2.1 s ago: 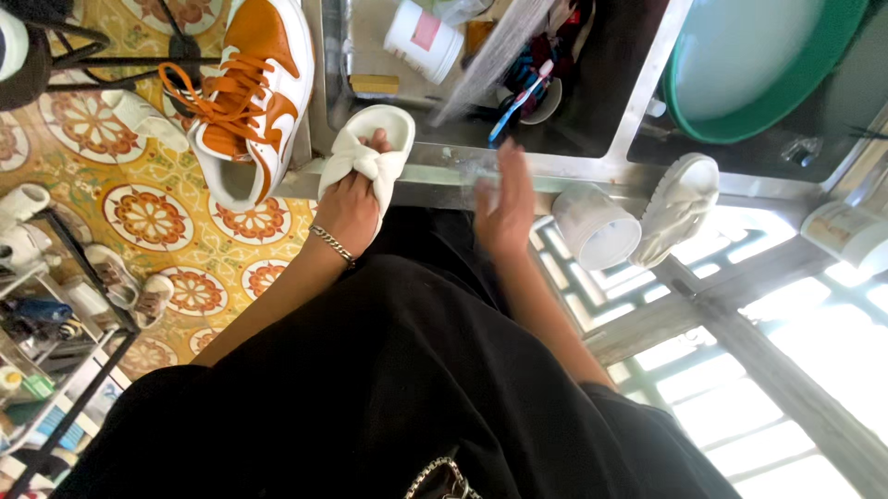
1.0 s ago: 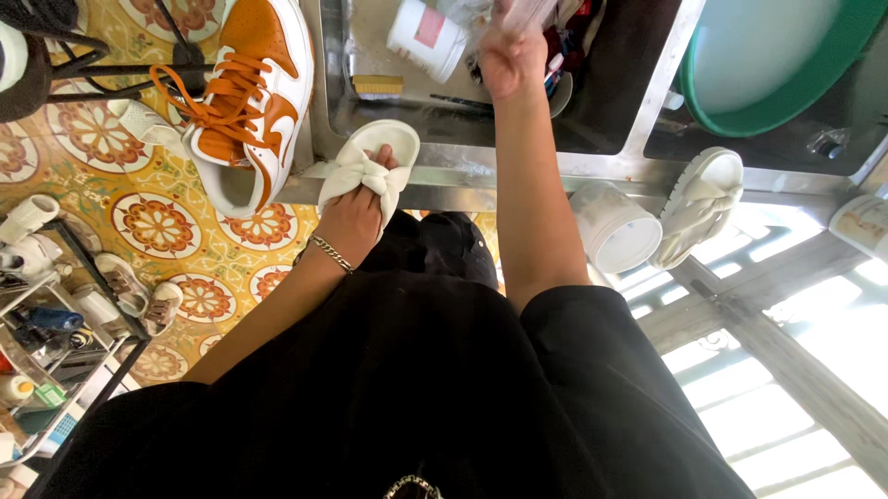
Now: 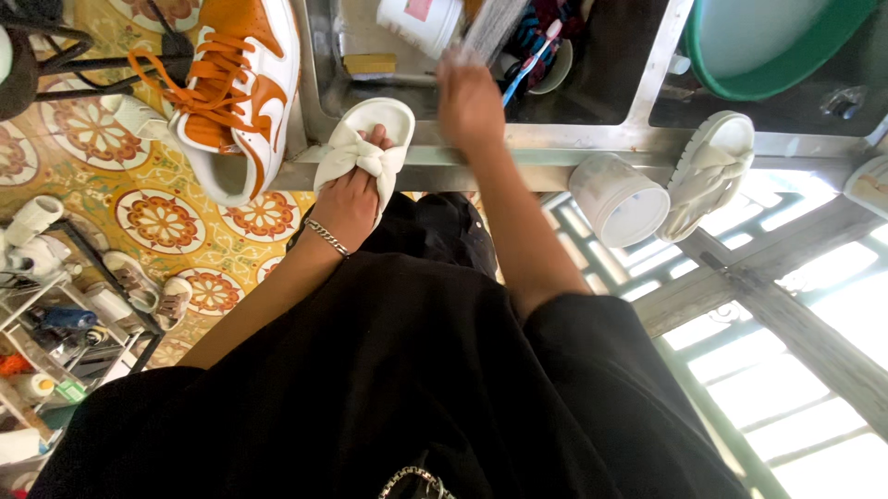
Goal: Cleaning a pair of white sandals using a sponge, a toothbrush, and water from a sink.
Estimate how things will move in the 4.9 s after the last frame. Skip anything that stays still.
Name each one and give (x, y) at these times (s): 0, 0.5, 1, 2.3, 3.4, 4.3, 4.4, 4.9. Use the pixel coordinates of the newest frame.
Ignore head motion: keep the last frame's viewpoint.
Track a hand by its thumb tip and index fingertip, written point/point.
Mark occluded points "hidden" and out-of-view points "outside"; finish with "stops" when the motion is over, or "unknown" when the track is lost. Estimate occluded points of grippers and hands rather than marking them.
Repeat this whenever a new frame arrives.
white knotted sandal: (364, 155) (363, 158) (363, 160) (364, 165) (362, 135) (346, 160) (346, 154) (332, 158)
yellow scrub brush: (369, 64) (369, 64) (369, 64) (369, 80) outside outside outside outside
left hand: (384, 182)/(389, 141) (384, 184)/(391, 141) (385, 186)/(393, 146) (383, 189)/(397, 143) (379, 162)/(391, 114) (358, 176)/(376, 133) (359, 182)/(378, 133) (340, 190)/(346, 135)
right hand: (442, 64)/(442, 70) (537, 5)/(514, 63) (399, 86)/(416, 94) (374, 106)/(391, 81) outside (699, 7)/(725, 12) (692, 13)/(704, 14) outside

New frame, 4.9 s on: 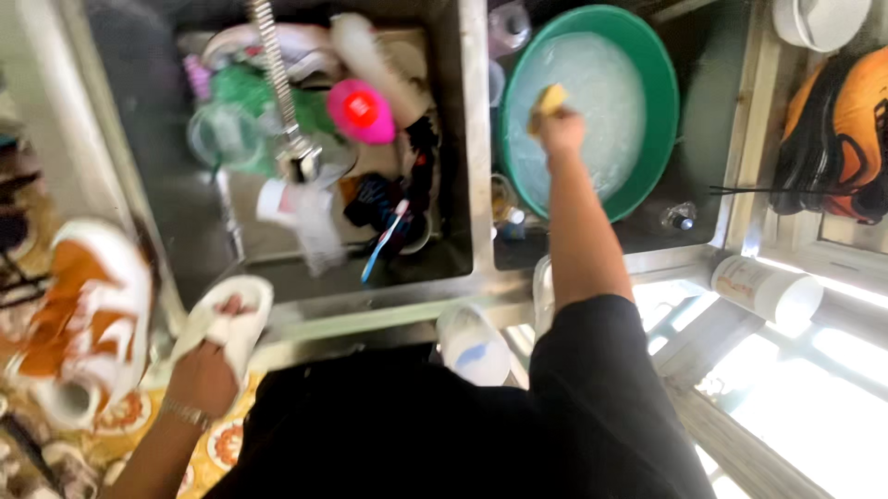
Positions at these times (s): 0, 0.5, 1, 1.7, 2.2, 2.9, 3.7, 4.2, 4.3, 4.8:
white knotted sandal: (219, 337) (236, 338) (246, 418) (243, 419) (257, 426) (268, 443) (282, 422) (227, 411) (238, 391) (257, 354)
yellow scrub brush: (548, 105) (468, 225) (190, 466) (234, 442) (215, 496) (247, 480) (263, 460) (365, 225) (345, 210) (325, 192)
left hand: (229, 366)/(232, 313) (237, 347)/(242, 332) (262, 430)/(257, 385) (248, 438)/(251, 403) (269, 440)/(271, 395) (289, 450)/(273, 399) (288, 440)/(290, 399) (228, 422)/(225, 383) (237, 401)/(235, 363) (249, 357)/(251, 326)
right hand: (532, 113)/(541, 110) (473, 249)/(477, 200) (194, 456)/(226, 445) (248, 433)/(283, 431) (230, 471)/(264, 474) (269, 456)/(293, 461) (267, 460)/(302, 429) (393, 196)/(356, 208) (351, 191)/(333, 188) (338, 172)/(300, 171)

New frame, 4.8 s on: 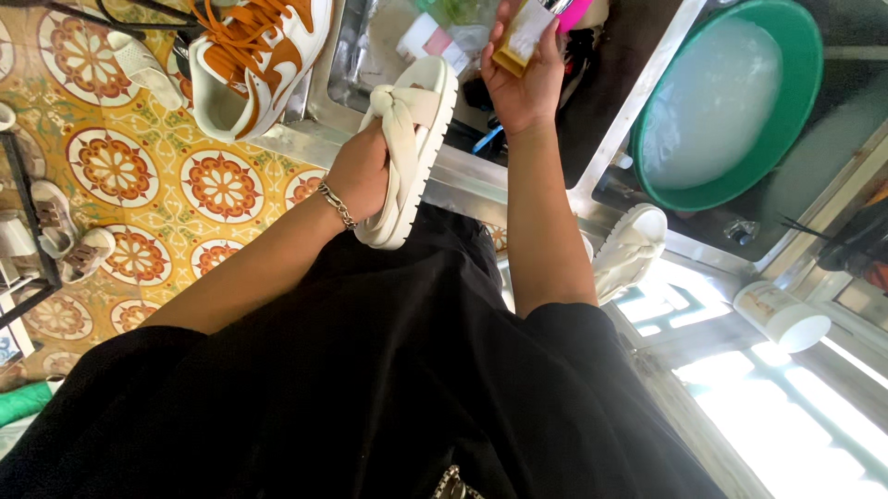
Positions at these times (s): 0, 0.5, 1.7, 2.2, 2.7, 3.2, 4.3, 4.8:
white knotted sandal: (409, 151) (441, 171) (454, 186) (451, 189) (472, 164) (454, 163) (398, 136) (416, 161)
yellow scrub brush: (524, 37) (464, 170) (482, 195) (466, 215) (425, 257) (495, 166) (515, 65) (519, 65)
left hand: (406, 149)/(414, 124) (463, 177)/(470, 155) (466, 194)/(481, 164) (467, 206)/(474, 191) (486, 213)/(490, 194) (465, 190)/(476, 166) (408, 178)/(418, 154) (431, 201)/(445, 178)
right hand: (555, 22)/(515, 4) (493, 132)/(495, 148) (511, 159)/(518, 170) (503, 176)/(498, 198) (435, 225)/(448, 223) (527, 126)/(530, 153) (545, 36)/(509, 41) (536, 42)/(520, 36)

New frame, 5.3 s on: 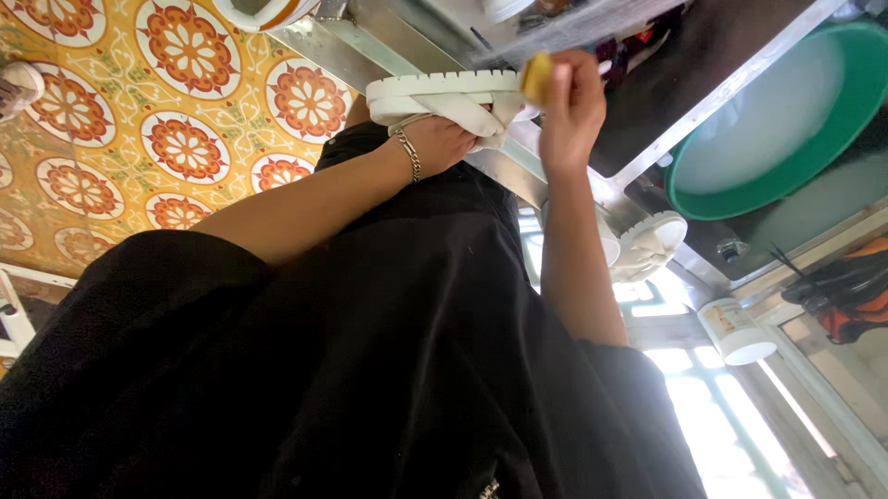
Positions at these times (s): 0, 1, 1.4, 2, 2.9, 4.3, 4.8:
white knotted sandal: (452, 105) (457, 110) (473, 103) (452, 79) (452, 74) (441, 68) (450, 70)
yellow scrub brush: (536, 80) (393, 114) (364, 123) (511, 75) (583, 74) (461, 33) (458, 31)
left hand: (466, 149)/(488, 126) (470, 149)/(480, 141) (370, 84)/(387, 100) (476, 127)/(485, 112) (420, 120)/(407, 124) (433, 81)/(450, 76) (428, 99)/(446, 70)
right hand: (564, 66)/(547, 71) (410, 71)/(426, 91) (419, 57)/(429, 69) (542, 52)/(536, 78) (608, 59)/(583, 46) (453, 54)/(455, 27) (468, 55)/(449, 32)

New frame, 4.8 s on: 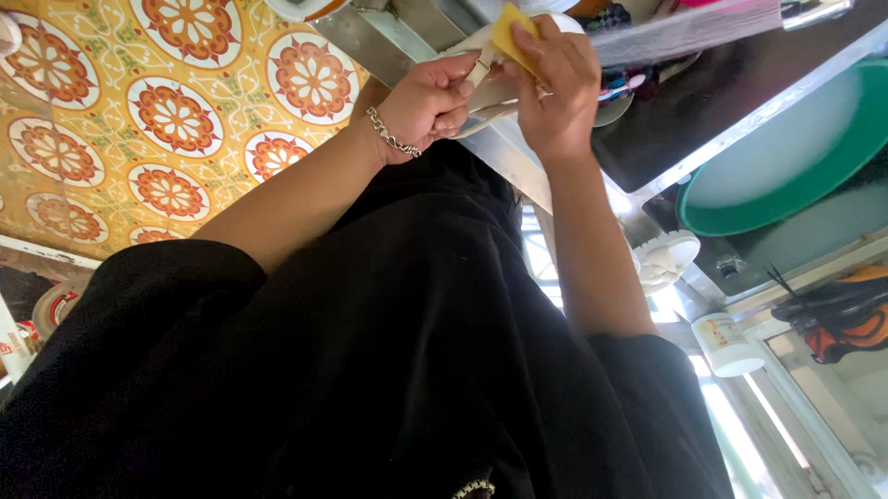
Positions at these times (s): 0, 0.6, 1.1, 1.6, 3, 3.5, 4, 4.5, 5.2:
white knotted sandal: (497, 76) (480, 68) (619, 130) (661, 160) (673, 171) (646, 211) (641, 222) (653, 242) (643, 227)
yellow scrub brush: (518, 39) (673, 52) (726, 175) hidden (720, 315) (719, 341) (755, 366) (763, 360) (609, 370)
left hand: (469, 103)/(493, 76) (483, 131)/(517, 99) (592, 213)/(627, 157) (645, 224)/(654, 198) (641, 267)/(708, 241) (624, 295)/(675, 291) (615, 318)/(687, 296) (619, 335)/(690, 314) (595, 296)/(633, 308)
right hand: (522, 64)/(510, 40) (657, 84)/(673, 67) (719, 185)/(722, 176) (670, 158)/(667, 161) (876, 309)/(781, 294) (839, 338)/(752, 315) (848, 371)/(740, 326) (858, 356)/(759, 345) (723, 355)/(666, 333)

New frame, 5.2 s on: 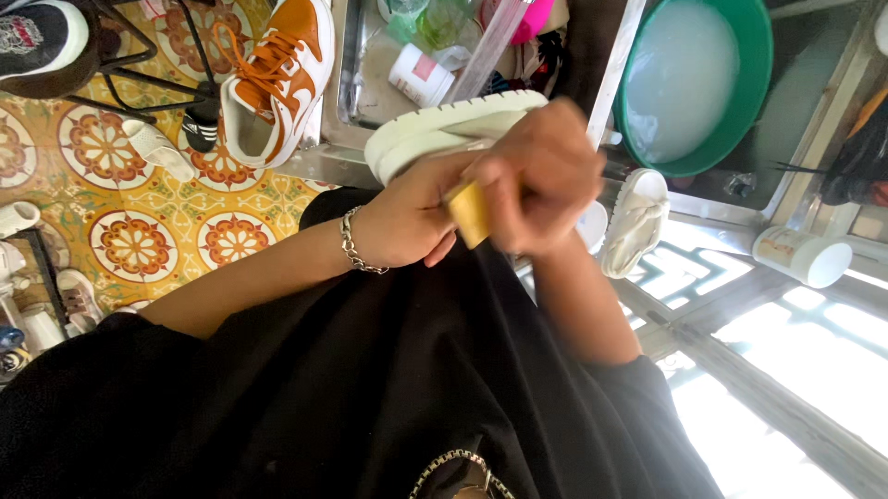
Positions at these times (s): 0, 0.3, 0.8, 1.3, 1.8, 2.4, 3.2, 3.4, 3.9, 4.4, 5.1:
white knotted sandal: (461, 133) (457, 130) (462, 138) (468, 149) (453, 128) (449, 129) (478, 126) (478, 144) (473, 160) (487, 159) (451, 135)
yellow scrub brush: (470, 212) (494, 199) (479, 227) (465, 249) (549, 167) (568, 120) (603, 130) (583, 140) (561, 156) (584, 150) (547, 111)
left hand: (478, 198)/(504, 188) (491, 200)/(527, 168) (484, 217)/(502, 204) (484, 235)/(510, 222) (485, 206)/(518, 149) (472, 186)/(503, 155) (370, 34)/(459, 73) (380, 69)/(458, 96) (441, 123)/(438, 52) (436, 226)/(458, 153) (427, 188)/(426, 139)
right hand: (502, 146)/(493, 170) (518, 149)/(500, 173) (504, 165)/(495, 180) (513, 177)/(496, 198) (596, 119)/(565, 144) (624, 90)/(588, 105) (563, 152)/(556, 132) (555, 162)/(544, 155) (540, 185)/(527, 165) (570, 165)/(549, 157) (528, 121)/(554, 106)

